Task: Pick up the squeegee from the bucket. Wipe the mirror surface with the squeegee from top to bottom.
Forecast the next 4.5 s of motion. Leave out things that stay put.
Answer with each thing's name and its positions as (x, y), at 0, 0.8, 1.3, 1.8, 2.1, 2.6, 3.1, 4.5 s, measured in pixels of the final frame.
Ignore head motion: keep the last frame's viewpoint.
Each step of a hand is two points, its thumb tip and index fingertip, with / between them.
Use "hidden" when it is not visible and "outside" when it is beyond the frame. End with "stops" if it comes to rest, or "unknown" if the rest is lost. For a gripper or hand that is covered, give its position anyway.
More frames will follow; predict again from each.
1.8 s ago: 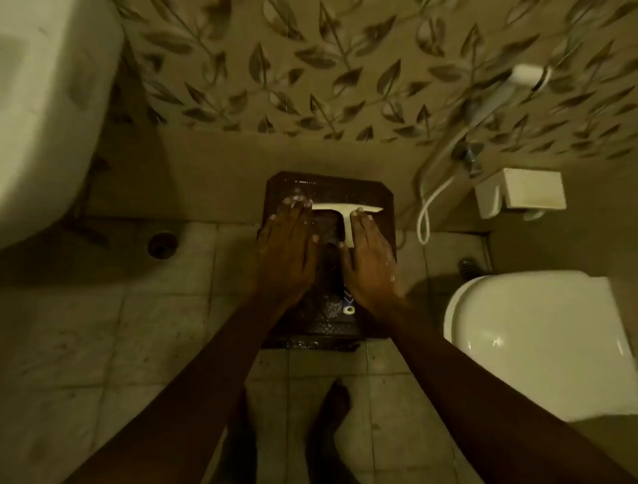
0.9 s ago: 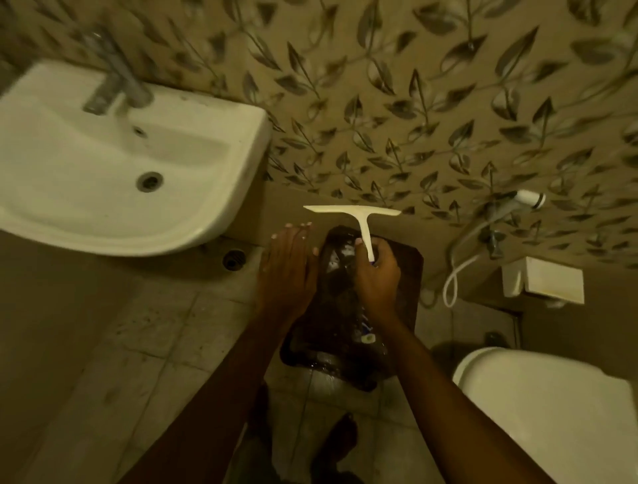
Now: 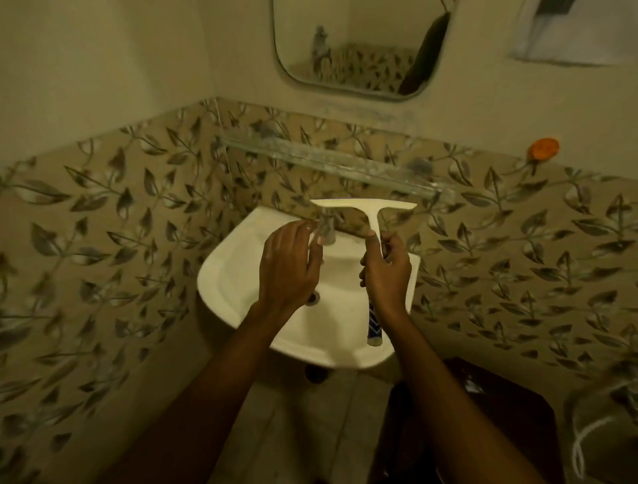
white squeegee with blue striped handle: (376, 230) (361, 16) outside outside outside outside outside outside
left hand: (316, 239)/(314, 227) outside outside outside outside outside outside outside
right hand: (373, 232)/(368, 243) (359, 21)/(355, 32) outside outside outside outside outside outside

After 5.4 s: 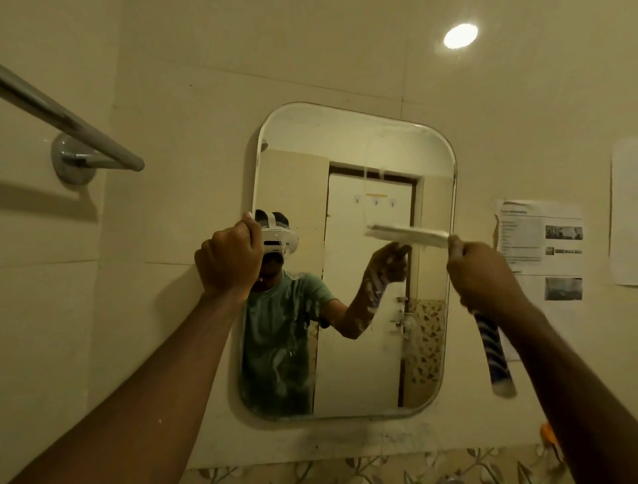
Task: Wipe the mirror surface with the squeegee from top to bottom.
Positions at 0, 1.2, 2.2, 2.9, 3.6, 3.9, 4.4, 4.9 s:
white squeegee with blue striped handle: (463, 253) (447, 330) (460, 311) (448, 345) (442, 380) (435, 414) (416, 466) (425, 300)
left hand: (246, 215)/(245, 247) (242, 234)/(243, 266) (241, 277)/(239, 309) (237, 283)/(237, 311) (238, 284)/(240, 311) (238, 285)/(242, 315) (239, 286)/(242, 314) (240, 220)/(239, 249)
right hand: (448, 235)/(442, 268) (437, 321)/(427, 348) (450, 294)/(441, 323) (442, 331)/(432, 360) (438, 373)/(429, 399) (432, 406)/(424, 442) (413, 453)/outside (421, 289)/(410, 324)

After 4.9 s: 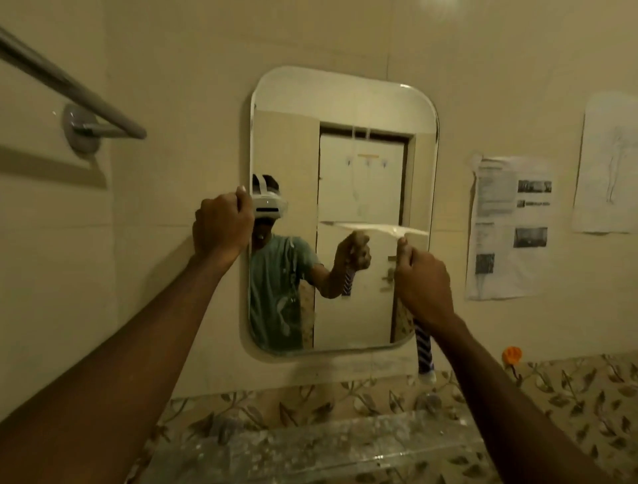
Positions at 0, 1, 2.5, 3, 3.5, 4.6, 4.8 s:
white squeegee with blue striped handle: (406, 248) (395, 162) (391, 119) (382, 184) (372, 258) (370, 315) (375, 301)
left hand: (240, 184)/(240, 211) (253, 123)/(243, 163) (248, 133)/(239, 171) (250, 156)/(241, 193) (249, 192)/(244, 223) (251, 227)/(243, 256) (251, 233)/(243, 262)
right hand: (402, 239)/(393, 269) (387, 144)/(379, 179) (381, 97)/(378, 129) (376, 164)/(370, 197) (368, 244)/(360, 275) (366, 310)/(360, 333) (372, 291)/(364, 317)

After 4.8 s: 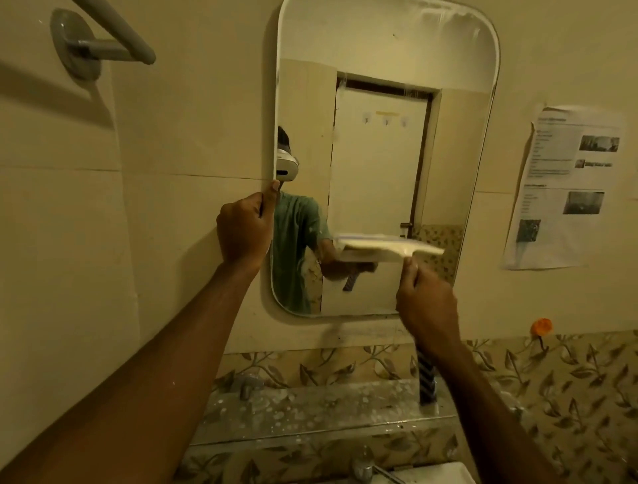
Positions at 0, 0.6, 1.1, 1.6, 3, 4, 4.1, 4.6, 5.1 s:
white squeegee with blue striped handle: (412, 266) (410, 296) (405, 333) (402, 347) (414, 35) (397, 164) (404, 117) (387, 228) (378, 255)
left hand: (276, 186)/(267, 218) (275, 210)/(265, 243) (276, 209)/(265, 244) (276, 206)/(262, 242) (268, 50)/(272, 86) (272, 51)/(271, 92) (272, 52)/(272, 91) (273, 67)/(274, 104) (273, 90)/(270, 124)
right hand: (410, 255)/(398, 282) (410, 285)/(400, 314) (404, 328)/(395, 355) (401, 338)/(392, 373) (408, 6)/(397, 50) (391, 145)/(383, 184) (399, 94)/(386, 139) (384, 223)/(377, 254) (374, 255)/(367, 283)

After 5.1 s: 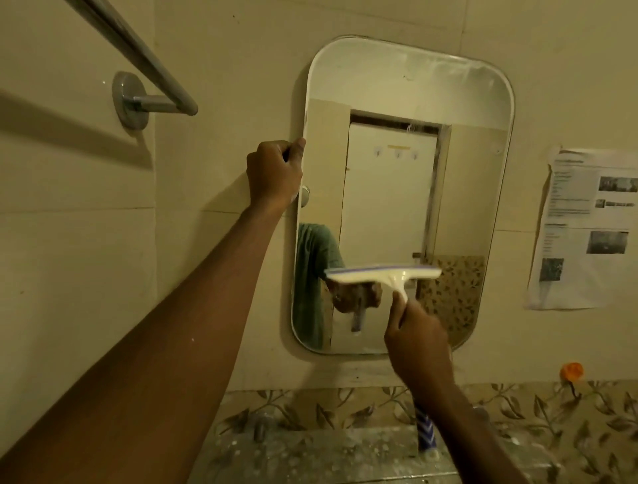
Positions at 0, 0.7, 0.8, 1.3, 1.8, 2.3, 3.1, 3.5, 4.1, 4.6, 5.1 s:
white squeegee with blue striped handle: (401, 293) (398, 348) (399, 351) (401, 352) (406, 324) (403, 82) (381, 222) (359, 325) (363, 368) (402, 354) (449, 133)
left hand: (301, 136)/(296, 166) (298, 196)/(295, 219) (296, 195)/(294, 219) (296, 196)/(294, 218) (285, 186)/(295, 222) (269, 182)/(292, 216) (261, 176)/(298, 214) (276, 185)/(296, 216) (285, 192)/(299, 223) (290, 168)/(293, 203) (304, 113)/(307, 130)
right hand: (397, 293)/(389, 322) (394, 347)/(389, 373) (395, 347)/(389, 375) (396, 353)/(391, 375) (401, 321)/(390, 352) (398, 56)/(386, 95) (369, 217)/(366, 238) (352, 319)/(345, 343) (358, 369)/(357, 382) (393, 354)/(396, 384) (448, 115)/(432, 154)

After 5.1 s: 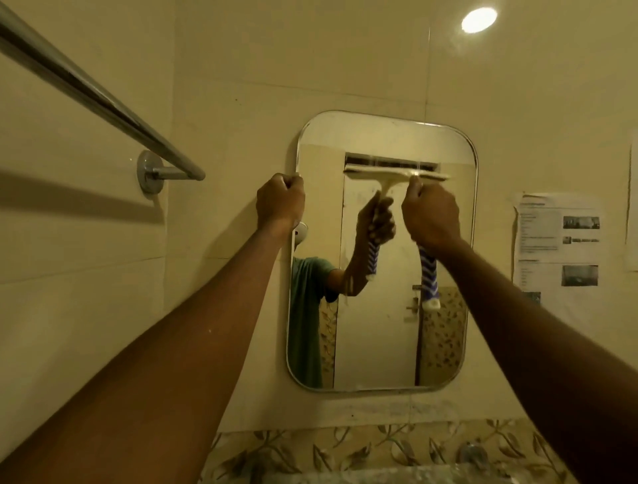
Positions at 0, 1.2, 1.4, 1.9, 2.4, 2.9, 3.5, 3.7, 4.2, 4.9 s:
white squeegee with blue striped handle: (417, 189) (388, 341) (395, 283) (403, 389) (390, 417) (384, 353) (373, 314) (463, 292) (404, 246) (380, 190)
left hand: (294, 174)/(298, 186) (289, 179)/(293, 207) (288, 200)/(290, 225) (283, 251)/(291, 280) (279, 260)/(289, 286) (279, 266)/(289, 297) (272, 266)/(288, 294) (271, 266)/(286, 295) (264, 267)/(289, 292) (279, 170)/(291, 186)
right hand: (414, 174)/(404, 206) (379, 344)/(374, 366) (388, 285)/(383, 304) (396, 397)/(401, 404) (386, 428)/(388, 439) (391, 352)/(397, 362) (372, 307)/(367, 302) (464, 283)/(473, 298) (403, 245)/(412, 253) (379, 195)/(393, 195)

